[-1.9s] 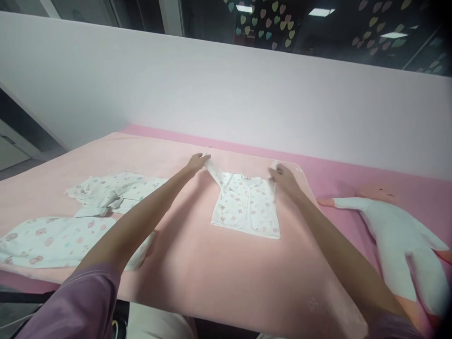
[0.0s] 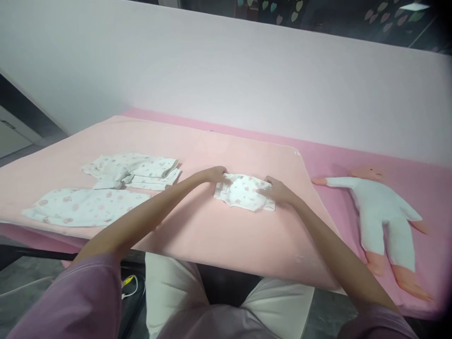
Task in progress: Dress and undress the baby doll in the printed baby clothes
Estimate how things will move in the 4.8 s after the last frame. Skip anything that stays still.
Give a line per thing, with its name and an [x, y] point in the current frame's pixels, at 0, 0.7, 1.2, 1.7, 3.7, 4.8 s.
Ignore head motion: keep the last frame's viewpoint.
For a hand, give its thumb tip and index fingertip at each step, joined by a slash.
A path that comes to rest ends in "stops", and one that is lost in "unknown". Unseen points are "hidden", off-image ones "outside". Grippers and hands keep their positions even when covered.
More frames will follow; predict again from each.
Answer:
white printed baby shirt: [244, 192] [125, 194] [121, 207] stops
left hand: [230, 187]/[226, 180] [101, 162]/[84, 169] [142, 178]/[141, 179] outside outside outside
right hand: [256, 193]/[263, 188] [136, 203]/[151, 182] [137, 289]/[128, 280] [231, 320]/[227, 318] [277, 316]/[275, 312] [277, 315]/[275, 311]

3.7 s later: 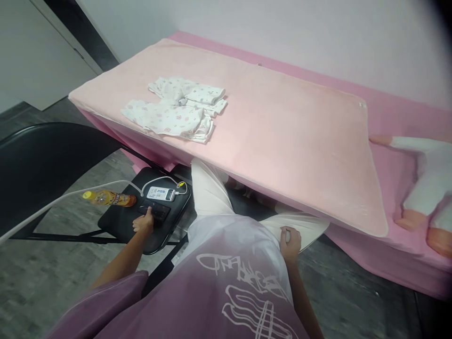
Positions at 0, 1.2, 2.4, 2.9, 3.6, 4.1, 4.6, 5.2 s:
black smartphone: [154, 210] [154, 210] hidden [225, 192] [235, 200] [237, 196] stops
right hand: [285, 231]/[283, 229] [285, 230]/[283, 229] [280, 229]/[278, 228] [240, 190]/[234, 188] [237, 191]/[236, 185] [244, 184]/[244, 179] stops

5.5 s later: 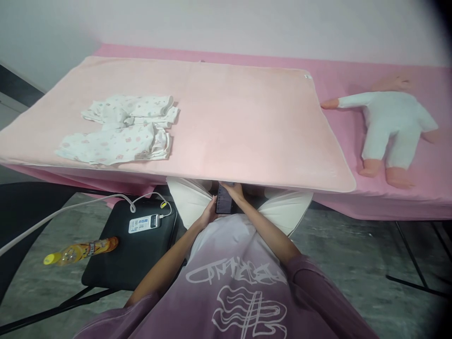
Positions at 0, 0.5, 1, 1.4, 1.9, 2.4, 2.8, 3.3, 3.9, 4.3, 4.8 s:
right hand: [220, 182]/[225, 177] [221, 182]/[227, 177] [222, 181]/[228, 177] [223, 182]/[228, 178] [223, 182]/[228, 177] [225, 182]/[228, 178] [230, 184]/[229, 183] [223, 183]/[228, 179] [230, 186]/[228, 183] stops

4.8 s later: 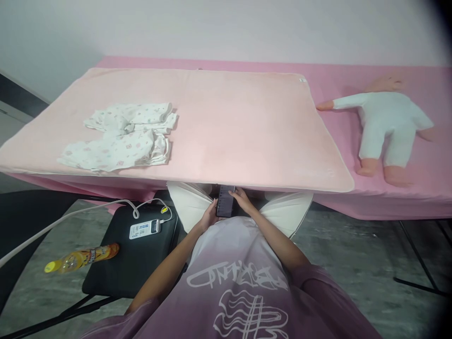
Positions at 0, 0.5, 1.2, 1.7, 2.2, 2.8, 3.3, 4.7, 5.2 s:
right hand: [229, 192]/[228, 187] [228, 191]/[228, 186] [229, 196]/[229, 189] [230, 191]/[230, 189] [232, 191]/[230, 190] [230, 197]/[229, 188] [231, 192]/[229, 188] [222, 185]/[227, 176] [222, 185]/[227, 177]

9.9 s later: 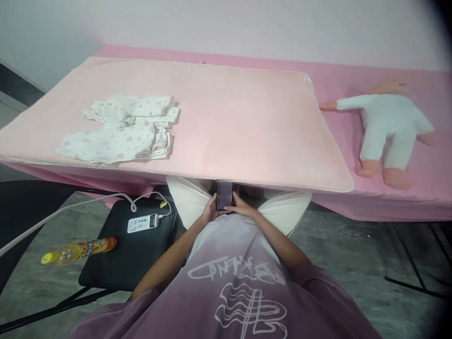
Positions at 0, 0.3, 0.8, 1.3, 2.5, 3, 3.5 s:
black smartphone: [224, 196] [224, 195] [223, 194] [224, 197] hidden [140, 238] [140, 239]
right hand: [224, 210]/[225, 191] [223, 213]/[225, 190] [219, 211]/[224, 192] [228, 192]/[225, 193] [230, 197]/[226, 202] [233, 196]/[230, 200] [235, 196]/[232, 200]

